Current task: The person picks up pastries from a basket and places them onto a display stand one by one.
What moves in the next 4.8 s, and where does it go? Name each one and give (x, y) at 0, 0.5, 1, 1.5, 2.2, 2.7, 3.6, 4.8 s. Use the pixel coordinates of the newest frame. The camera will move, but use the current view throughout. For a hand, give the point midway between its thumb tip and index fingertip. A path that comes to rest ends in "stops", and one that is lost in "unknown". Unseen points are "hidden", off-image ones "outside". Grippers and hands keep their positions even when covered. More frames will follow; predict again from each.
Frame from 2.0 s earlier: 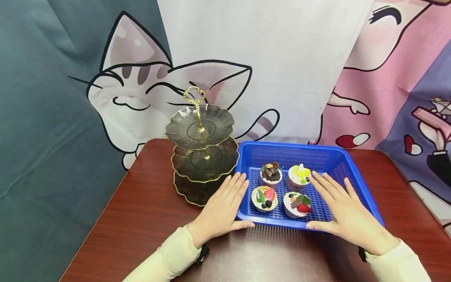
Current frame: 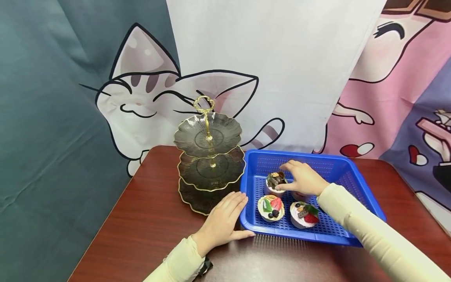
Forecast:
chocolate-topped round cake: (276, 183) (277, 183) (277, 184) (278, 183) (281, 173) (281, 164) (275, 138) (247, 108)
right hand: (279, 179) (277, 182) (278, 184) (278, 185) (284, 173) (284, 163) (281, 136) (249, 105)

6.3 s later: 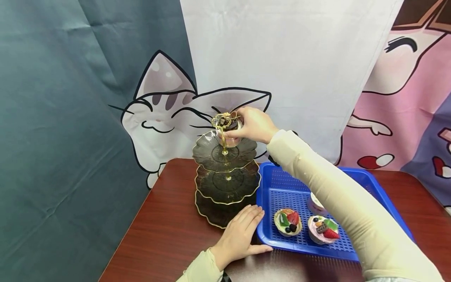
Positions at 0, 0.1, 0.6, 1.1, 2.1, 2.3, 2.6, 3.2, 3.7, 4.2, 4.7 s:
right hand: (227, 126) (228, 126) (229, 125) (237, 125) (260, 141) (268, 151) (276, 160) (296, 174) (312, 179) (320, 186) (324, 192)

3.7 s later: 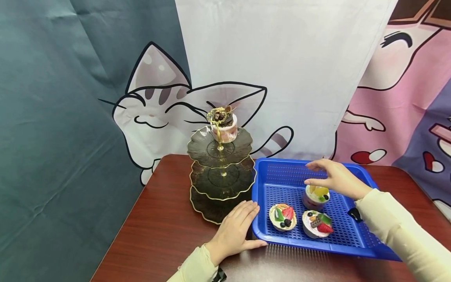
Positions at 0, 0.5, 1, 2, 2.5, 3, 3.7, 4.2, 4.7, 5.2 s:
yellow fruit-topped round cake: (316, 197) (316, 197) (316, 197) (316, 195) (316, 194) (316, 194) (315, 190) (314, 188) (310, 185) (306, 182)
right hand: (307, 175) (315, 182) (319, 187) (319, 197) (319, 196) (321, 195) (320, 190) (318, 188) (316, 185) (312, 181)

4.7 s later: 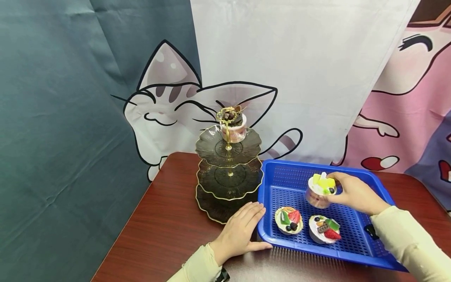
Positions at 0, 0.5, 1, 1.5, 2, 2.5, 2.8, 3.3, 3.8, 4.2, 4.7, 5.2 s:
yellow fruit-topped round cake: (321, 190) (316, 185) (314, 176) (308, 169) (301, 161) (290, 150) (283, 145) (268, 138) (252, 137) (245, 139) (240, 142) (237, 144)
right hand: (324, 189) (321, 185) (318, 176) (313, 169) (305, 159) (294, 149) (287, 143) (272, 137) (256, 138) (248, 141) (241, 142) (239, 141)

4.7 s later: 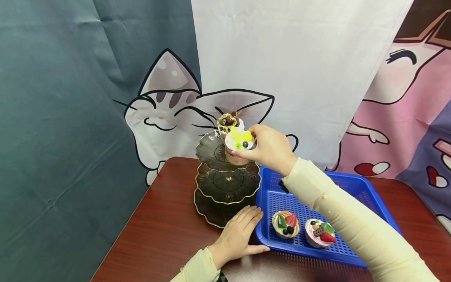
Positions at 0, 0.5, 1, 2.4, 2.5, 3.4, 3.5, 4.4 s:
right hand: (240, 146) (238, 145) (238, 145) (261, 155) (263, 158) (278, 188) (280, 192) (307, 213)

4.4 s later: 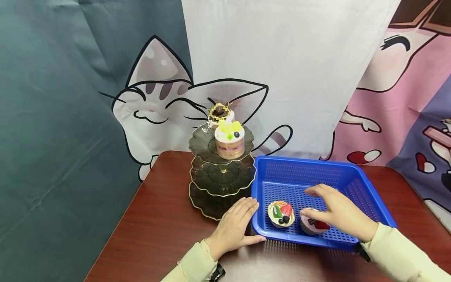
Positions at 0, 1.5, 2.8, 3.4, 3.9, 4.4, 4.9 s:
pink cake with strawberry and chocolate tag: (314, 222) (314, 220) (314, 221) (314, 221) (317, 216) (320, 215) (322, 215)
right hand: (302, 204) (314, 219) (314, 223) (316, 222) (319, 217) stops

